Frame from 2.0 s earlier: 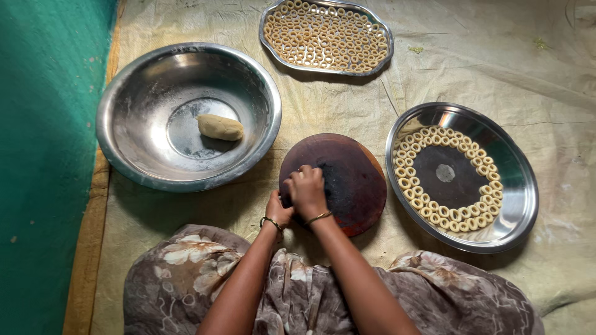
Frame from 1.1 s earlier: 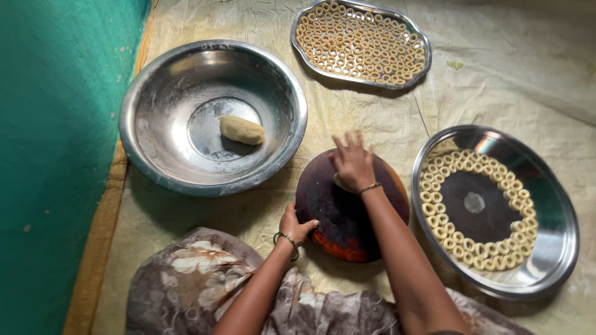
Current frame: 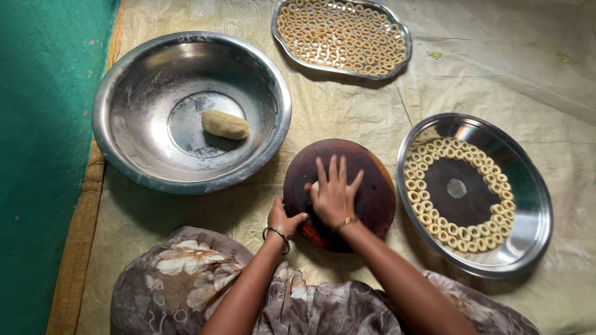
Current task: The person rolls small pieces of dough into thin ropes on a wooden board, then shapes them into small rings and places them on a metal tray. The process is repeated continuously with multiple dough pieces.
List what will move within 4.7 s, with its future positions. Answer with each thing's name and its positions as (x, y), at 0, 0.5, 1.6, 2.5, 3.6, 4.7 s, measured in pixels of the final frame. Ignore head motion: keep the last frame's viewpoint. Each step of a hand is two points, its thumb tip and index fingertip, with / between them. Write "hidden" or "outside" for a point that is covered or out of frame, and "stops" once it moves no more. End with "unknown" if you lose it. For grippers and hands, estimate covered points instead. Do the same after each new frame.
small dough rope: (324, 189) (338, 174) (328, 196) (332, 226) (331, 226) (352, 163)
left hand: (306, 215)/(288, 201) (306, 216)/(287, 202) (364, 193)/(342, 161) (368, 263)/(367, 225) (378, 271)/(376, 232) (373, 159)/(366, 155)
right hand: (308, 184)/(321, 159) (300, 157)/(306, 130) (373, 214)/(370, 216) (387, 206)/(380, 208) (389, 201)/(391, 199) (382, 202)/(391, 198)

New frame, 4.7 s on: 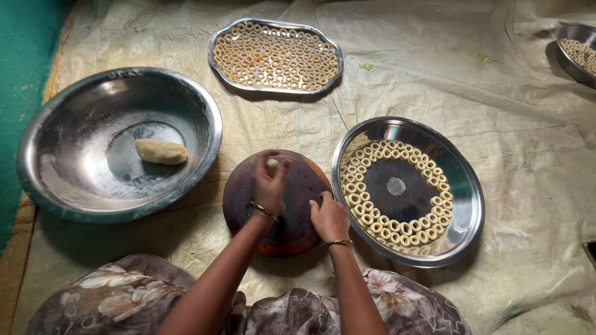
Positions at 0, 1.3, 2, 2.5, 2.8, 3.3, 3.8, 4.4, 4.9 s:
small dough rope: (272, 167) hidden (258, 205) (282, 175) (272, 178) (254, 209) (249, 201) hidden hidden
left hand: (286, 161)/(283, 158) (288, 178)/(265, 150) (296, 238)/(292, 198) (304, 168)/(290, 127) (251, 158)/(245, 160) (223, 203)/(213, 200) (251, 207)/(243, 196) (302, 219)/(296, 185) (293, 209)/(272, 176)
right hand: (312, 202)/(323, 197) (305, 206)/(315, 209) (309, 204)/(314, 211) (303, 206)/(312, 210) (300, 206)/(310, 210) (301, 221)/(308, 219) (296, 221)/(307, 217) (303, 216)/(308, 213) (310, 216)/(310, 215)

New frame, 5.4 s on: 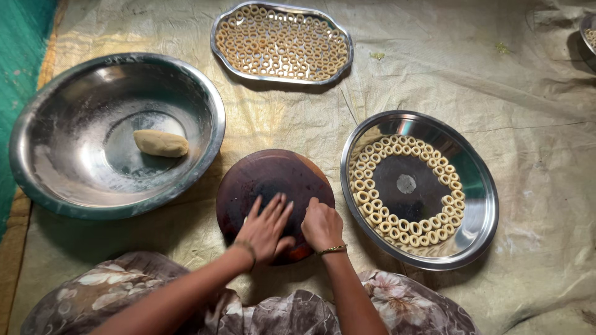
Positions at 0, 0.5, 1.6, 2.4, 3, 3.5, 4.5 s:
small dough rope: (253, 221) hidden (266, 238) (268, 211) (265, 207) (305, 167) (275, 224)
left hand: (295, 240)/(289, 206) (301, 194)/(284, 159) (286, 259)/(287, 252) (256, 189)/(262, 195) (236, 220)/(244, 208) (254, 231)/(244, 197) (237, 220)/(232, 191)
right hand: (309, 207)/(314, 210) (312, 206)/(312, 208) (310, 207)/(313, 206) (307, 205)/(311, 205) (254, 229)/(262, 205) (300, 138)/(321, 122) (251, 253)/(258, 220)

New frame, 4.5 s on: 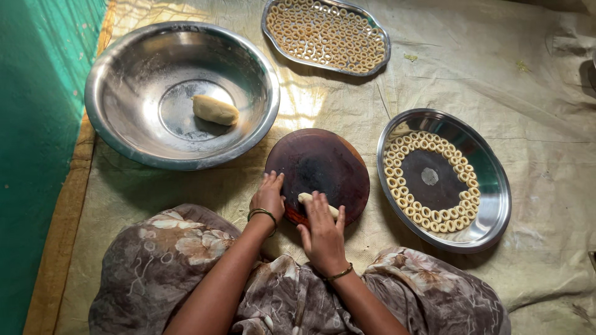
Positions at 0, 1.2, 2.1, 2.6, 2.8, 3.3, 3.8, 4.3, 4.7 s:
small dough rope: (318, 205) (323, 204) (330, 170) (327, 205) (325, 205) (336, 181) (322, 199) (321, 188) (321, 196)
left hand: (282, 198)/(280, 171) (290, 211)/(265, 167) (288, 210)/(263, 176) (289, 209)/(263, 174) (290, 208)/(263, 174) (289, 208)/(264, 175) (284, 198)/(279, 168) (320, 214)/(313, 182) (313, 202)/(313, 186)
right hand: (300, 226)/(309, 197) (295, 220)/(310, 190) (309, 142)/(322, 123) (286, 223)/(298, 192) (287, 223)/(299, 191) (305, 155)/(319, 135) (307, 210)/(318, 184) (326, 173)/(339, 155) (323, 202)/(326, 179)

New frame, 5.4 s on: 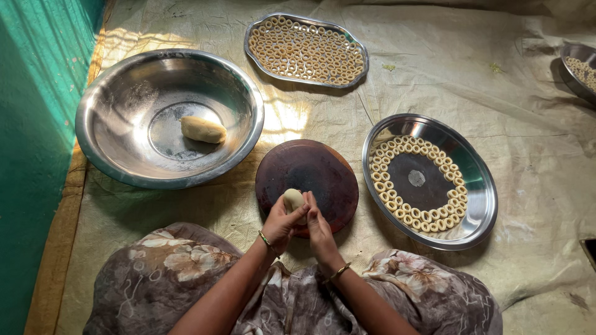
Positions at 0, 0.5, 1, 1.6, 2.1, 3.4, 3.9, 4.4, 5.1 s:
small dough rope: (293, 199) (316, 194) (300, 196) (315, 210) (307, 179) (313, 180) (304, 219) (311, 180) (313, 216)
left hand: (305, 204)/(303, 197) (322, 229)/(316, 185) (276, 205)/(280, 191) (276, 208)/(282, 193) (274, 210)/(279, 195) (271, 203)/(254, 187) (267, 210)/(259, 186) (267, 215)/(252, 191) (266, 214)/(255, 189)
right hand: (314, 212)/(312, 193) (343, 192)/(349, 180) (292, 193)/(300, 168) (293, 227)/(307, 197) (300, 156)/(312, 134) (307, 164)/(320, 144) (278, 234)/(291, 205) (301, 154)/(313, 130) (267, 213)/(281, 188)

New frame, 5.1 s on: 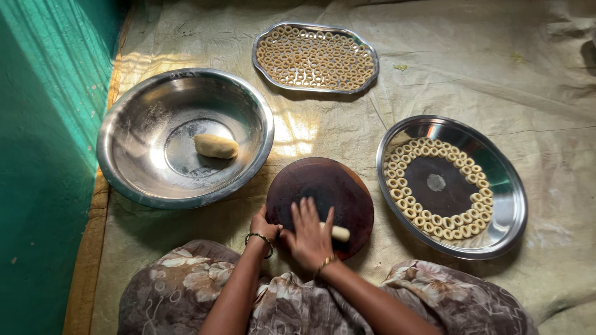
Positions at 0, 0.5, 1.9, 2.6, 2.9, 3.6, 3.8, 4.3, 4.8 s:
small dough rope: (330, 231) (338, 204) (328, 209) (314, 230) (306, 241) (305, 230) (309, 225) (286, 214) (304, 222)
tiny dough bit: hidden hidden hidden hidden hidden hidden hidden (345, 205) (333, 223)
left hand: (282, 228)/(271, 203) (282, 228)/(265, 204) (322, 223)/(327, 215) (320, 221)/(327, 226) (324, 230)/(330, 232) (320, 222)/(321, 227) (318, 221)/(320, 227) (292, 199)/(297, 197) (309, 214)/(317, 209)
right hand: (283, 229)/(295, 203) (287, 186)/(295, 155) (341, 212)/(339, 198) (326, 238)/(318, 210) (325, 239)/(317, 221) (324, 229)/(322, 216) (326, 225)/(327, 214) (345, 212)/(344, 197) (324, 230)/(327, 197)

